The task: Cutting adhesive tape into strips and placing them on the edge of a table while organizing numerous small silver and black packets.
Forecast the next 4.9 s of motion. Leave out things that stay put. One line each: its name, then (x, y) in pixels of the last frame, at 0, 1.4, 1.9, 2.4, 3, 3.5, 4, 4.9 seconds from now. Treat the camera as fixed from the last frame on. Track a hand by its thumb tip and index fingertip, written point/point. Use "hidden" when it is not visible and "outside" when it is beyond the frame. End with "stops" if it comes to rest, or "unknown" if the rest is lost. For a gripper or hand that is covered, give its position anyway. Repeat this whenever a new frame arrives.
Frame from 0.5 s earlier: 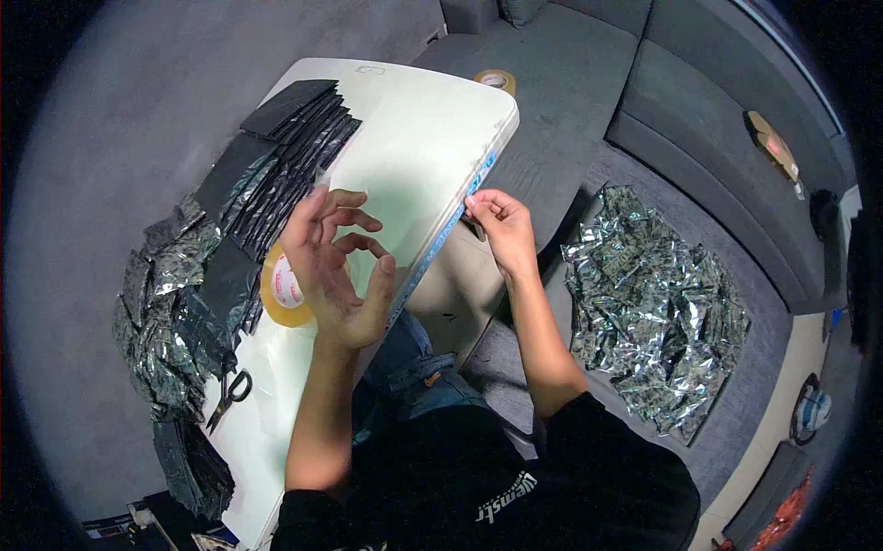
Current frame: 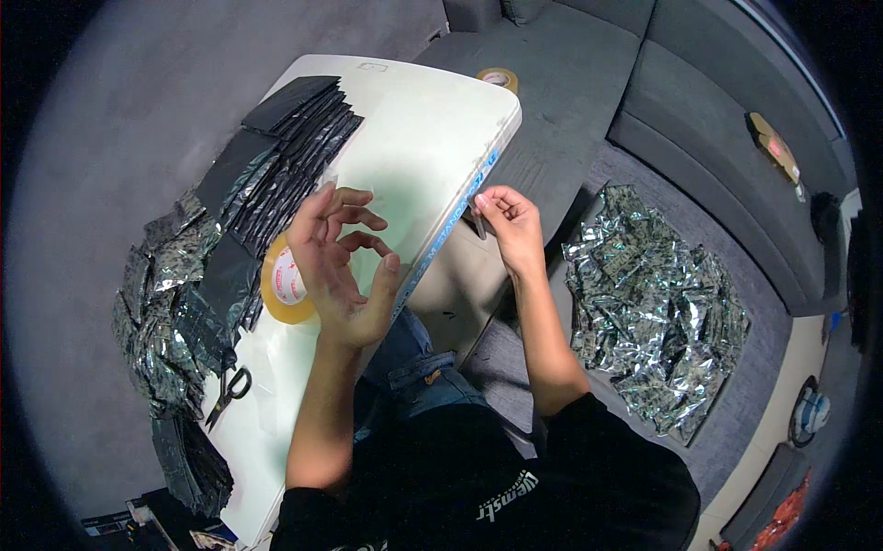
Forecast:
clear tape strip: hidden hidden hidden (439, 232) (466, 212) (461, 210) (459, 209) hidden
clear tape strip: (331, 179) (333, 176) (360, 170) (394, 197) (331, 182) (339, 186) (352, 187) (427, 231)
left hand: (397, 253)/(322, 183) (401, 258)/(326, 182) (424, 261)/(350, 176) (426, 271)/(383, 204) (380, 245)/(324, 191) (392, 255)/(338, 196) (403, 260)/(349, 197) (412, 273)/(410, 222)
right hand: (477, 199)/(475, 198) (470, 190)/(480, 198) (459, 210)/(460, 200) (445, 236)/(446, 230) (471, 210)/(470, 208) (463, 208)/(463, 207) (463, 211)/(491, 218) (440, 237)/(438, 231)

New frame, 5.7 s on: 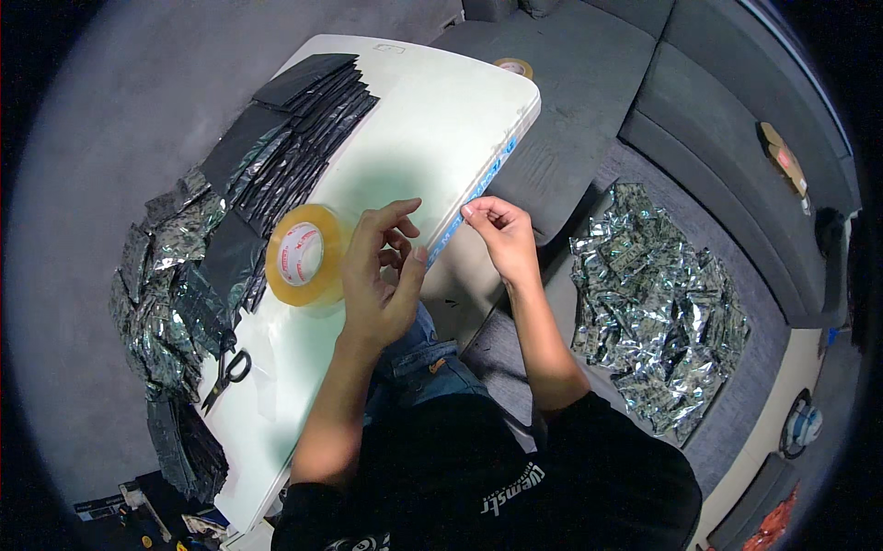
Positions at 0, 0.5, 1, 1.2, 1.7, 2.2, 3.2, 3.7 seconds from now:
left hand: (421, 250)/(415, 204) (426, 257)/(421, 211) (435, 262)/(432, 218) (440, 264)/(438, 222) (425, 296)/(431, 261) (306, 410)/(305, 421) (252, 391)/(250, 379) (228, 408)/(226, 407)
right hand: (464, 208)/(462, 211) (465, 205)/(464, 210) (466, 204)/(467, 209) (463, 203)/(466, 215) (471, 222)/(492, 239) (381, 315)/(401, 311) (248, 381)/(245, 372) (276, 313)/(244, 295)

